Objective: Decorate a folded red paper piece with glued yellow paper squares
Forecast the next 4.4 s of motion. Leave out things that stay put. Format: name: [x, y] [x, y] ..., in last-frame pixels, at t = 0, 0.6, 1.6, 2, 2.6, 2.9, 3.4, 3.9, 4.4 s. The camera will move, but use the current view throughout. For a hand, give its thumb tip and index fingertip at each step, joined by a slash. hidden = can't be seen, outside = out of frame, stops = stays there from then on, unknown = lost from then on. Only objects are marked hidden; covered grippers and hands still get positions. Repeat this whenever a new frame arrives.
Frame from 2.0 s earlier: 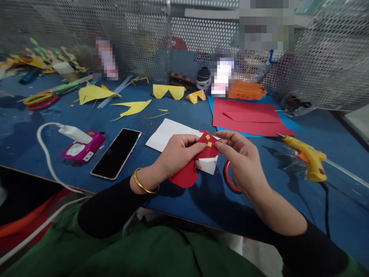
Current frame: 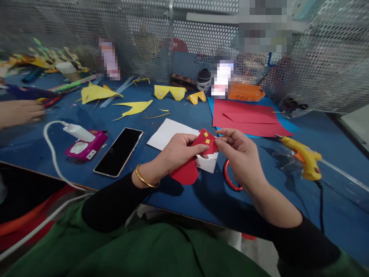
folded red paper piece: [193, 159] [189, 155] [189, 153] stops
yellow hot glue gun: [304, 154] [302, 152] [334, 157] [358, 159] [260, 134] [246, 149] [243, 154] stops
left hand: [210, 146]/[208, 150] [205, 141]/[204, 143] [205, 143]/[202, 143] [205, 144]/[202, 142] [205, 141]/[203, 141] [201, 138]/[203, 138] stops
right hand: [217, 138]/[219, 132] [306, 154]/[314, 165] unknown

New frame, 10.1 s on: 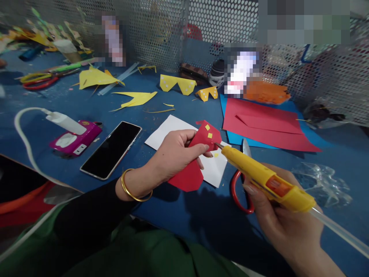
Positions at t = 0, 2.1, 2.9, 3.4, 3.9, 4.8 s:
yellow hot glue gun: [268, 180] hidden [338, 182] [337, 185] stops
left hand: [209, 146]/[212, 146] [207, 143]/[207, 142] [207, 144]/[208, 143] [206, 141]/[207, 140] [205, 140]/[206, 138] [207, 143]/[209, 142]

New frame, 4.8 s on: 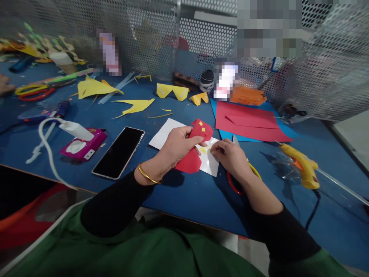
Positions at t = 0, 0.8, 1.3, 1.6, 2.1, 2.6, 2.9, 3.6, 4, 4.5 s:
folded red paper piece: [194, 151] [195, 151] [197, 156] [198, 157] [199, 159] [199, 157] [199, 158] [199, 159] [200, 162] [200, 163]
small yellow paper square: hidden [215, 150] [216, 149] [214, 151] [212, 151] [213, 149] [213, 149] [223, 146] [216, 150] [216, 150]
left hand: [205, 139]/[206, 138] [205, 140]/[206, 140] [210, 145]/[211, 143] [215, 150]/[211, 147] [215, 152]/[212, 147] [215, 150]/[211, 145] [214, 150]/[211, 145] [213, 150]/[213, 148] [216, 155]/[214, 155] [215, 155]/[216, 154]
right hand: [214, 151]/[212, 151] [220, 148]/[218, 150] [221, 147]/[221, 151] [217, 150]/[217, 153] [216, 150]/[215, 153] [215, 149]/[215, 150] [213, 150]/[214, 151] [225, 146]/[225, 150] [221, 149]/[221, 154] [221, 149]/[221, 155]

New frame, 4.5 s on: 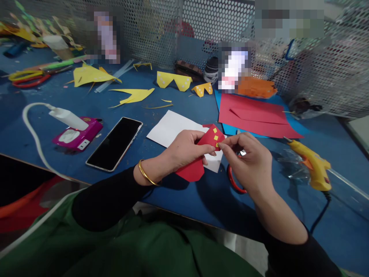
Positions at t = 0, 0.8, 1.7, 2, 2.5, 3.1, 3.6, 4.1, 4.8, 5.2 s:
left hand: [216, 149]/[217, 149] [216, 145]/[216, 145] [217, 149]/[216, 151] [218, 149]/[216, 150] [217, 145]/[215, 148] stops
right hand: [223, 144]/[223, 150] [224, 139]/[228, 134] [219, 144]/[223, 137] [221, 143]/[224, 137] [223, 143]/[228, 134] stops

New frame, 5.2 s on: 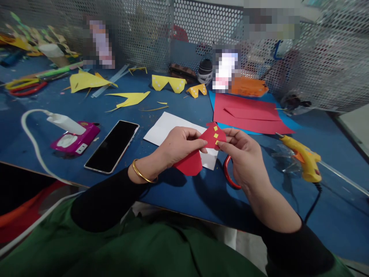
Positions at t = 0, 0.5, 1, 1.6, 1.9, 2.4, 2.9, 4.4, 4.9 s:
folded red paper piece: [198, 152] [198, 152] [197, 147] [206, 144] [215, 147] [214, 128] [208, 129] [202, 125] [204, 130]
small yellow paper square: [217, 142] [217, 142] [216, 137] [221, 146] [224, 146] [229, 147] [225, 147] [216, 139] [213, 150]
left hand: [209, 142]/[207, 149] [209, 142]/[206, 149] [210, 137]/[206, 144] [209, 143]/[211, 135] [208, 144]/[216, 120] [189, 113]/[187, 111] [196, 125]/[191, 105] [184, 118]/[178, 117] [185, 117]/[179, 118]
right hand: [216, 141]/[221, 133] [217, 140]/[221, 133] [229, 128]/[228, 130] [238, 129]/[242, 116] [225, 138]/[216, 132] [235, 130]/[231, 126] [229, 131]/[226, 127] [304, 144]/[304, 143] unknown

